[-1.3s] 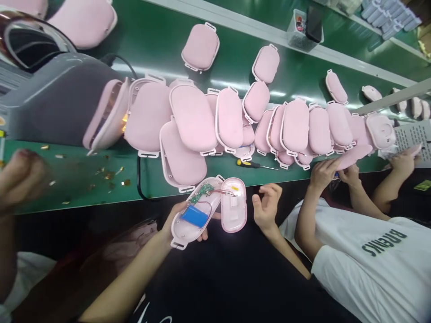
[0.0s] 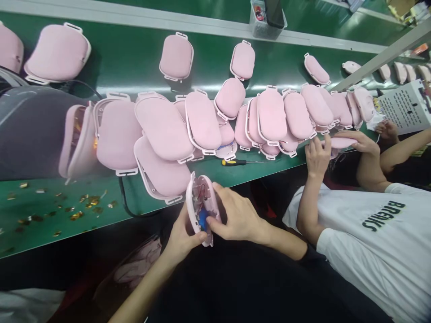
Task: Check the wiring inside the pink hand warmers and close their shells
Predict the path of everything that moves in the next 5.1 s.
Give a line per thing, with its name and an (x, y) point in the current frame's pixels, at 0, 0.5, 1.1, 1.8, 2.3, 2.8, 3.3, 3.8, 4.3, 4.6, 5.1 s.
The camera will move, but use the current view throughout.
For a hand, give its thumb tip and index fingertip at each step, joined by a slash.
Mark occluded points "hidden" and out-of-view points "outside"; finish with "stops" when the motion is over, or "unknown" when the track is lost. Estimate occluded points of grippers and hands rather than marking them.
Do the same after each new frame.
pink hand warmer: (203, 208) (209, 211) (204, 218) (196, 207) (196, 211) (206, 205) (215, 195) (214, 199) (219, 223) (215, 223) (210, 195)
left hand: (210, 230)/(202, 197) (215, 241)/(207, 198) (208, 248)/(205, 200) (184, 231)/(176, 204) (185, 221)/(186, 204) (202, 207)/(207, 201) (206, 210)/(213, 191) (206, 213)/(215, 198) (216, 229)/(220, 214) (212, 226)/(217, 215) (201, 208)/(203, 199)
right hand: (207, 218)/(209, 183) (211, 202)/(207, 193) (205, 224)/(202, 183) (227, 198)/(219, 182) (210, 204)/(205, 196) (207, 210)/(203, 200) (213, 209)/(214, 192) (215, 215)/(216, 195) (221, 239)/(214, 222) (216, 227)/(211, 218) (214, 202)/(206, 194)

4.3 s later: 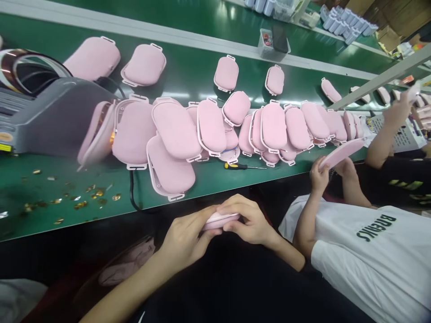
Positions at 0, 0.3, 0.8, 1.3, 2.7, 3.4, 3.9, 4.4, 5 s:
pink hand warmer: (220, 220) (215, 220) (211, 193) (211, 186) (293, 70) (275, 77) stops
pink hand warmer: (226, 73) (226, 73) (226, 73) (226, 73) (226, 73) (244, 48) (225, 82) (224, 167) (185, 218)
pink hand warmer: (170, 166) (170, 166) (170, 166) (170, 166) (170, 166) (170, 166) (167, 188) (114, 173) (133, 130)
left hand: (216, 225)/(221, 210) (212, 223)/(217, 212) (203, 205)/(207, 195) (200, 188)/(207, 184) unknown
right hand: (222, 232)/(216, 216) (217, 223)/(212, 214) (215, 200)/(209, 191) (214, 191)/(212, 184) (296, 69)/(302, 64) (237, 70)/(243, 67) (213, 113)/(224, 76) (221, 188)/(220, 148) (179, 225)/(164, 202)

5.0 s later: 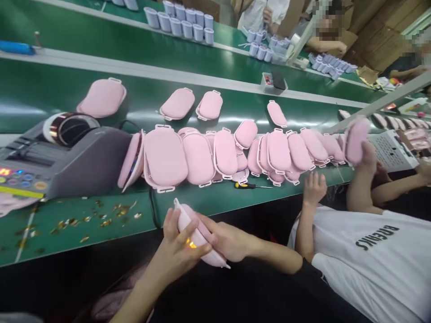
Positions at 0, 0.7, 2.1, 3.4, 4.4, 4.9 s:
pink hand warmer: (200, 237) (191, 241) (194, 230) (196, 238) (194, 237) (193, 240)
left hand: (201, 239)/(216, 246) (190, 248)/(195, 223) (183, 228)/(195, 223) (193, 234)/(204, 228) (185, 227)/(200, 233) (179, 226)/(199, 231)
right hand: (208, 242)/(187, 221) (202, 248)/(190, 218) (195, 211)/(192, 208) (188, 225)/(189, 226) (208, 224)/(196, 228) (193, 224)/(190, 222)

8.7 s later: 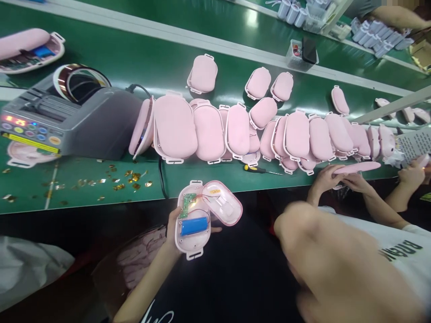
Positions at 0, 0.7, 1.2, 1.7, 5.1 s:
pink hand warmer: (203, 214) (202, 212) (202, 213) (204, 213) (233, 196)

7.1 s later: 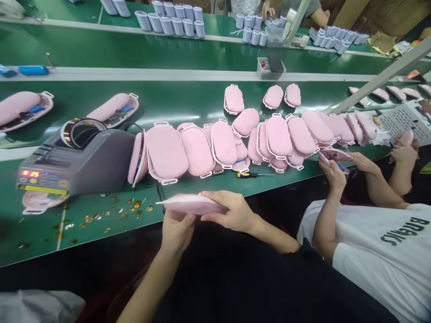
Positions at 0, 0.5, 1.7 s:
pink hand warmer: (193, 205) (205, 194) (211, 199)
left hand: (194, 214)/(188, 197) (199, 204)/(192, 192) (201, 203)/(195, 184)
right hand: (199, 221)/(197, 193) (216, 200)/(209, 188) (213, 207)/(212, 186)

